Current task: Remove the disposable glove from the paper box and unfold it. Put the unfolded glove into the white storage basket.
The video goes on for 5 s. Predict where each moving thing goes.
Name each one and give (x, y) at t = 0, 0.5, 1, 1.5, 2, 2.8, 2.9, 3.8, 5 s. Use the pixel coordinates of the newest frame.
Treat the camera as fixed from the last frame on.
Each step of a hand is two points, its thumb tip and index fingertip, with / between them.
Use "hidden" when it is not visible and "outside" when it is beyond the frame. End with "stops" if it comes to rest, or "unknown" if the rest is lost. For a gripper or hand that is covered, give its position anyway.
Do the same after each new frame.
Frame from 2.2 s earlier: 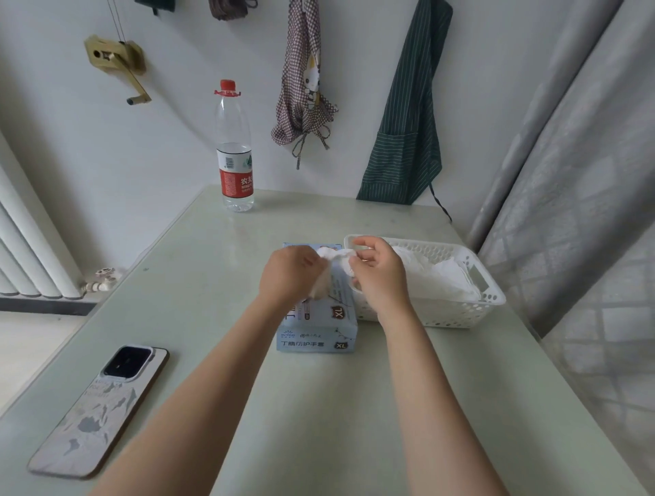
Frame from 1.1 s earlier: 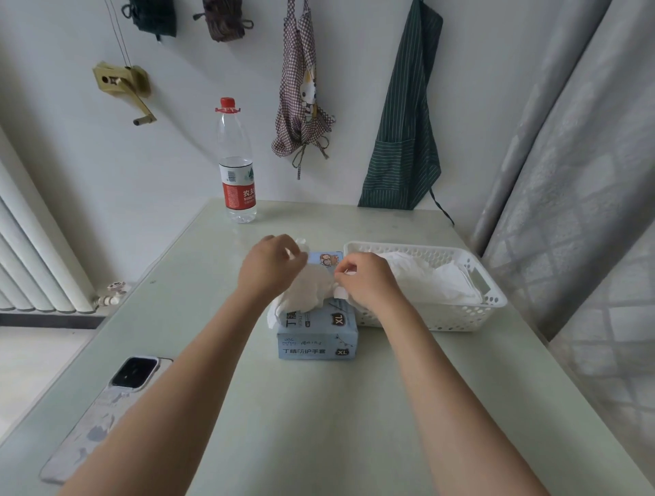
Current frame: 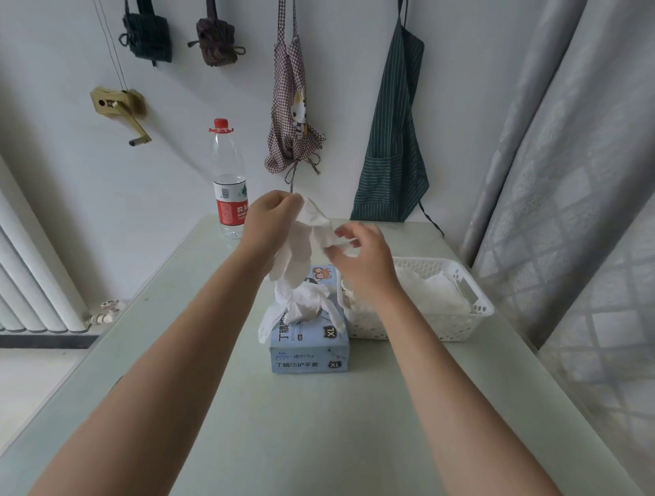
white disposable glove: (304, 237) (364, 268) (385, 265) (392, 250) (436, 280) (412, 287) (394, 292) stops
white disposable glove: (301, 306) (301, 306) (301, 306) (301, 306) (301, 306) (301, 306) (301, 306) (297, 290) (336, 271)
left hand: (297, 202)/(299, 212) (358, 226)/(357, 217) (363, 248)/(363, 259) (367, 224)/(363, 229) (418, 299)/(409, 271) (387, 293)/(380, 280) (377, 265)/(375, 266) (301, 261)/(297, 268) (339, 259)/(339, 255)
right hand: (325, 245)/(337, 232) (362, 205)/(361, 219) (384, 197)/(390, 215) (431, 228)/(424, 232) (460, 265)/(459, 266) (435, 277)/(439, 272) (430, 265)/(429, 265) (322, 256)/(318, 264) (350, 226)/(341, 237)

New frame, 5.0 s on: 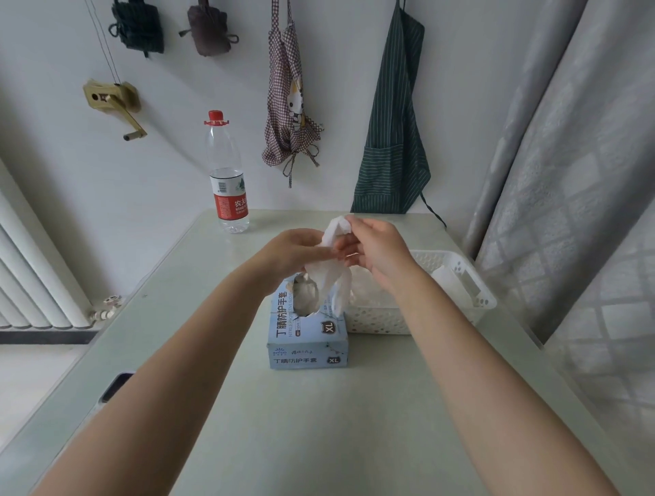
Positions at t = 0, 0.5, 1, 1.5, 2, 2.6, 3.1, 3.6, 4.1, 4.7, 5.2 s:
white disposable glove: (332, 266) (334, 263) (351, 263) (341, 271) (355, 248) (430, 272) (421, 277) (404, 285) stops
left hand: (336, 253)/(337, 249) (310, 228)/(304, 213) (335, 256)/(335, 254) (339, 242)/(336, 250) (337, 226)/(332, 234) (402, 277)/(395, 258) (405, 304)/(385, 272) (334, 266)/(327, 276) (292, 269)/(290, 269) (281, 294)/(283, 277) (282, 292)/(283, 278)
right hand: (347, 219)/(338, 230) (324, 224)/(331, 221) (357, 217)/(350, 227) (384, 188)/(384, 205) (409, 216)/(398, 224) (466, 250)/(466, 250) (416, 275)/(429, 270) (401, 264)/(400, 273) (354, 266)/(351, 272) (305, 291)/(302, 290) (338, 250)/(332, 253)

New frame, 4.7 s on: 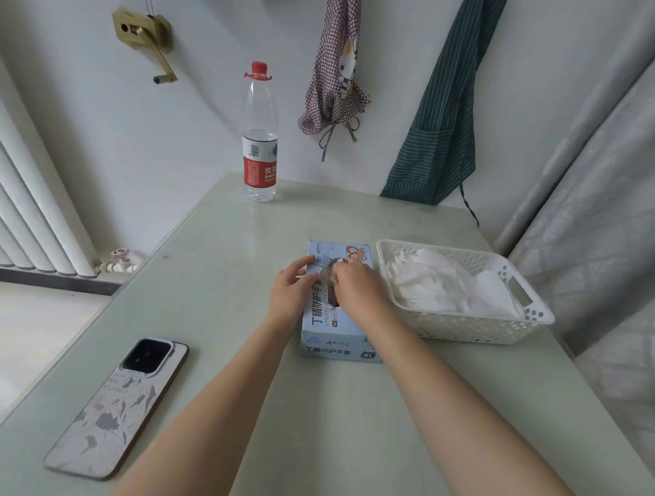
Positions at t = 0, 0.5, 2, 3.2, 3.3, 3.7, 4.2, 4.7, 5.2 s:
white disposable glove: hidden (359, 274) (456, 271) (511, 251) (487, 275) (481, 268) (494, 243) (519, 285) (499, 291)
left hand: (315, 276)/(320, 258) (317, 274)/(320, 259) (364, 201)/(354, 208) (398, 219)/(395, 216) (377, 244)/(383, 241) (393, 247)/(391, 245) (404, 216)/(401, 214) (468, 293)/(456, 258) (384, 234)/(389, 233)
right hand: (341, 276)/(337, 274) (394, 239)/(387, 242) (432, 247)/(446, 238) (434, 163)/(461, 183) (431, 181)/(449, 197) (418, 172)/(415, 184) (496, 220)/(495, 232) (510, 259)/(512, 263) (443, 239)/(442, 243)

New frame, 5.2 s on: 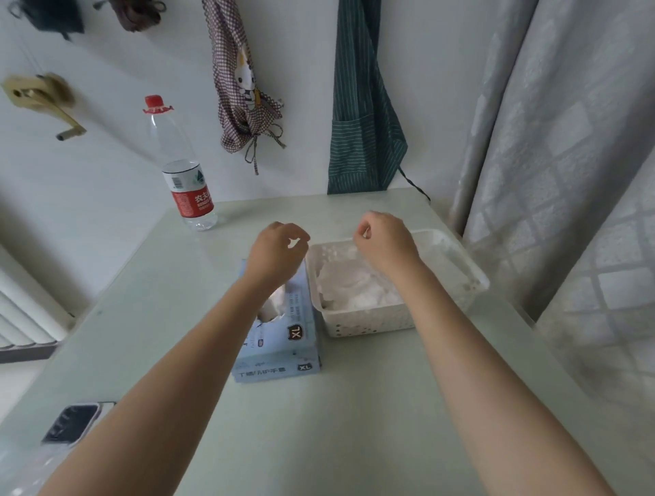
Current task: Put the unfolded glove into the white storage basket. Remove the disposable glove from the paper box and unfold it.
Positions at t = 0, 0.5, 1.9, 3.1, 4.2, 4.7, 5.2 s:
white disposable glove: (272, 305) (271, 297) (265, 263) (261, 265) (328, 261) (387, 266) (393, 267)
left hand: (302, 239)/(309, 236) (256, 276)/(265, 271) (269, 246)/(265, 238) (251, 232)/(256, 235) (298, 244)/(306, 247) (367, 249)/(355, 237) (350, 257)/(356, 242)
right hand: (361, 230)/(362, 235) (278, 287)/(280, 283) (283, 236)/(283, 237) (306, 220)/(307, 229) (369, 182)/(378, 210) (406, 232)/(434, 239) (416, 218)/(419, 229)

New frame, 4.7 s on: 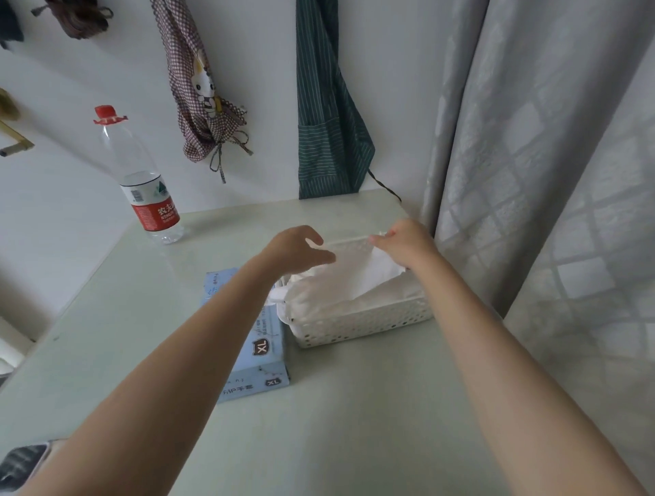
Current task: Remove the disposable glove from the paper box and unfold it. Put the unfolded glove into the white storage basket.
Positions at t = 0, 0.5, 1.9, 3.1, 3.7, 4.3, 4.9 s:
white disposable glove: (346, 274) (353, 275) (309, 301) stops
white disposable glove: (276, 292) (276, 292) (276, 292) (247, 268) (223, 256) (246, 278) (244, 269)
left hand: (332, 255)/(321, 244) (316, 265)/(322, 249) (299, 252)/(304, 248) (219, 272)/(218, 251) (188, 235)/(196, 238) (248, 247)/(246, 226) (210, 231)/(225, 238)
right hand: (371, 236)/(397, 242) (379, 221)/(383, 232) (352, 243)/(357, 238) (239, 228)/(233, 237) (222, 296)/(243, 261) (228, 215)/(243, 234) (262, 182)/(282, 207)

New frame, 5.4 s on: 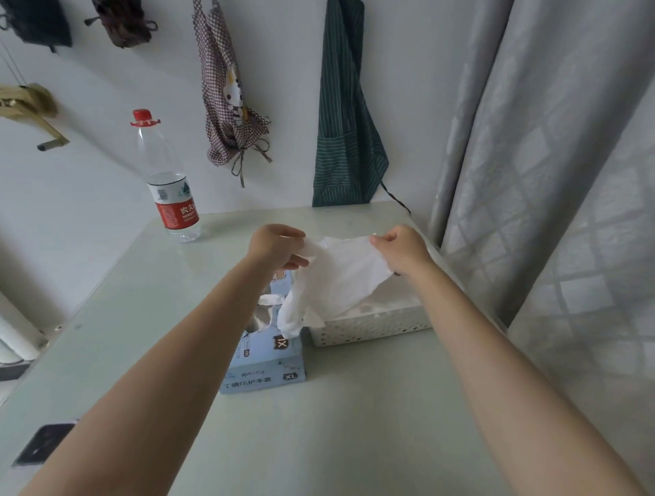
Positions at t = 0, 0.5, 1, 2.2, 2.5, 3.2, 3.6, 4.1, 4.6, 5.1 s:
white disposable glove: (333, 276) (379, 280) (400, 277) (343, 298) stops
white disposable glove: (263, 311) (263, 311) (263, 311) (263, 311) (259, 305) (254, 290) (245, 283) (264, 281) (265, 277) (285, 259)
left hand: (299, 244)/(303, 239) (339, 278)/(352, 255) (376, 297)/(375, 275) (279, 255)/(287, 257) (249, 291)/(249, 290) (237, 248)/(243, 258) (217, 230)/(221, 234) (260, 251)/(256, 256) (257, 277)/(253, 252) (273, 260)/(275, 265)
right hand: (371, 234)/(388, 246) (405, 243)/(408, 252) (423, 242)/(423, 249) (331, 258)/(328, 262) (263, 297)/(267, 292) (252, 236)/(277, 218) (268, 279)/(269, 275) (253, 244)/(260, 241) (289, 219)/(285, 220) (320, 190)/(316, 194)

